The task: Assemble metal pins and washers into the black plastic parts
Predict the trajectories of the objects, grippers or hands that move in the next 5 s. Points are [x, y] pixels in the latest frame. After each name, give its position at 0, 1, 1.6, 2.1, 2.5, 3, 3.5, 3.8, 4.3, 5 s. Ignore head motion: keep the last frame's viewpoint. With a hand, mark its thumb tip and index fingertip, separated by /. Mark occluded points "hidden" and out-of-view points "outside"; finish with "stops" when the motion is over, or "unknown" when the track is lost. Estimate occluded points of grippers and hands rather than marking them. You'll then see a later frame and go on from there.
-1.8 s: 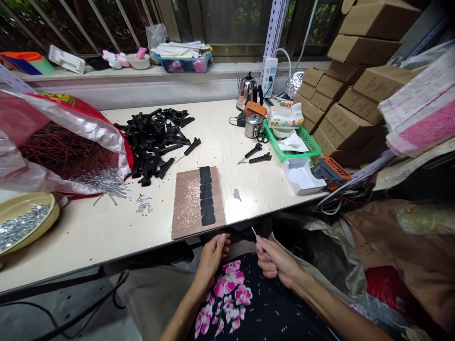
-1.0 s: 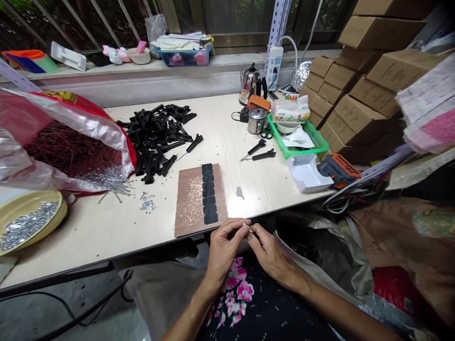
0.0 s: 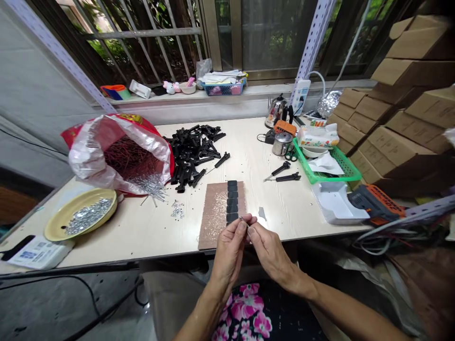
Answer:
black plastic part with metal pin: [251, 227] [251, 221] [263, 198] [254, 185] [250, 184] [246, 184] [232, 190] [231, 196] [239, 198] [243, 184]
left hand: [246, 224]/[251, 218] [229, 214]/[232, 213] [238, 212]/[238, 209] [240, 211]/[242, 210] [228, 210]/[226, 211] [216, 214]/[216, 213] [220, 216]/[221, 213] [221, 218]/[222, 214] [236, 214]/[240, 212] [238, 208]/[244, 211]
right hand: [249, 230]/[244, 237] [247, 226]/[240, 209] [251, 197]/[241, 197] [239, 186]/[237, 182] unknown

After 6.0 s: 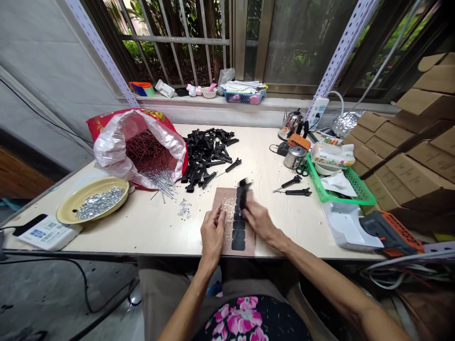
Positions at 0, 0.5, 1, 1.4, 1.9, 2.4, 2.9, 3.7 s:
black plastic part with metal pin: [243, 195] [260, 191] [273, 218] [271, 202] [268, 195] [270, 195] [271, 212] [275, 217]
left hand: [224, 213]/[223, 204] [240, 216]/[240, 210] [247, 224]/[250, 226] [236, 215]/[231, 199] [236, 217]/[230, 200] [232, 216]/[228, 202] stops
right hand: [246, 207]/[243, 210] [248, 205]/[245, 210] [254, 225]/[254, 221] [260, 202]/[263, 204] [258, 198]/[263, 201] [257, 198]/[263, 201] [253, 212]/[260, 216] [258, 222]/[264, 222]

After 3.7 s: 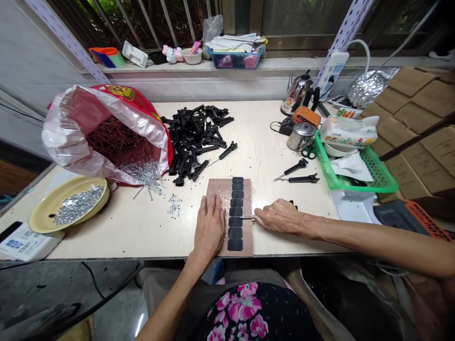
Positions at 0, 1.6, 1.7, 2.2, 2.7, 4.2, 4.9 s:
black plastic part with metal pin: [276, 212] [289, 284] [288, 281] [293, 288] [293, 295] [291, 297] [287, 283]
left hand: [226, 212]/[222, 196] [291, 265]/[295, 271] [290, 264]/[294, 269] [298, 271]/[300, 271] [296, 268]/[291, 265] [290, 271]/[290, 274] [274, 254]/[282, 269]
right hand: [256, 218]/[263, 217] [285, 266]/[284, 285] [285, 265]/[284, 284] [290, 271]/[288, 289] [289, 273]/[285, 279] [285, 276]/[285, 293] [283, 271]/[284, 288]

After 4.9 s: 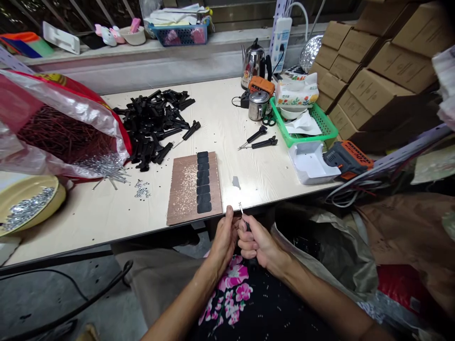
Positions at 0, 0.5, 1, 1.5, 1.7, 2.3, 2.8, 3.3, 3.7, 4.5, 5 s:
black plastic part with metal pin: [247, 227] [259, 232] [265, 243] [254, 232] [253, 232] [253, 238] [252, 242] [260, 237] [270, 243] [260, 228] [255, 229]
left hand: [234, 207]/[244, 219] [233, 208]/[245, 211] [234, 207]/[245, 211] [234, 207]/[244, 210] [241, 211]/[248, 217] [248, 214]/[250, 214] [237, 207]/[248, 215] stops
right hand: [243, 219]/[245, 232] [253, 219]/[258, 233] [257, 231]/[262, 247] [248, 219]/[251, 233] [247, 219]/[248, 231] [246, 221]/[244, 230] [241, 217]/[242, 228] [256, 222]/[257, 238] [264, 230]/[265, 245] [253, 220]/[256, 234] [251, 219]/[253, 234]

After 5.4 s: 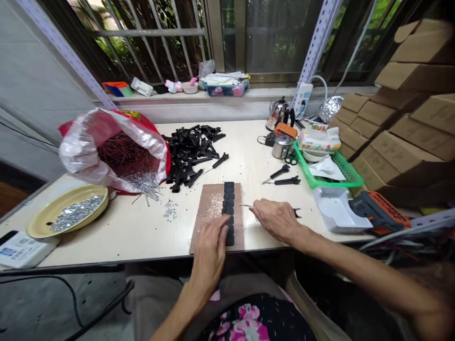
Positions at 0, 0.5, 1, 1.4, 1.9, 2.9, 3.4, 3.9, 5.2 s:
black plastic part with metal pin: [277, 211] [265, 211] [265, 222] [264, 219] [250, 194] [254, 212] [250, 212] [277, 198] [249, 209]
left hand: [229, 231]/[233, 220] [219, 207]/[219, 195] stops
right hand: [252, 212]/[259, 215] [239, 216]/[250, 213] [238, 225]/[249, 224] [239, 226]/[246, 228] [235, 188]/[238, 191] [237, 210]/[240, 213] [238, 212]/[240, 215] [269, 190]/[269, 193] [236, 199]/[237, 203]

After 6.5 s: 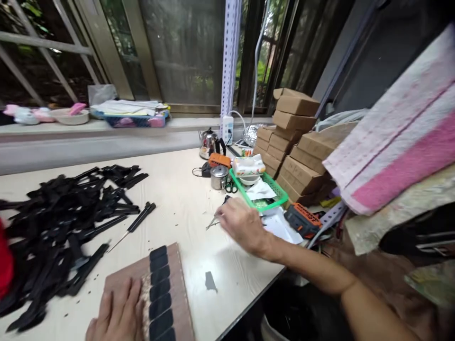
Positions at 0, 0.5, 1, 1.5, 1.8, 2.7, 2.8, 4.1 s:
black plastic part with metal pin: [226, 207] [246, 204] [263, 201] stops
black plastic part with metal pin: [141, 217] [141, 217] [134, 233] [145, 231] [151, 231] [125, 293] [120, 301] [145, 291]

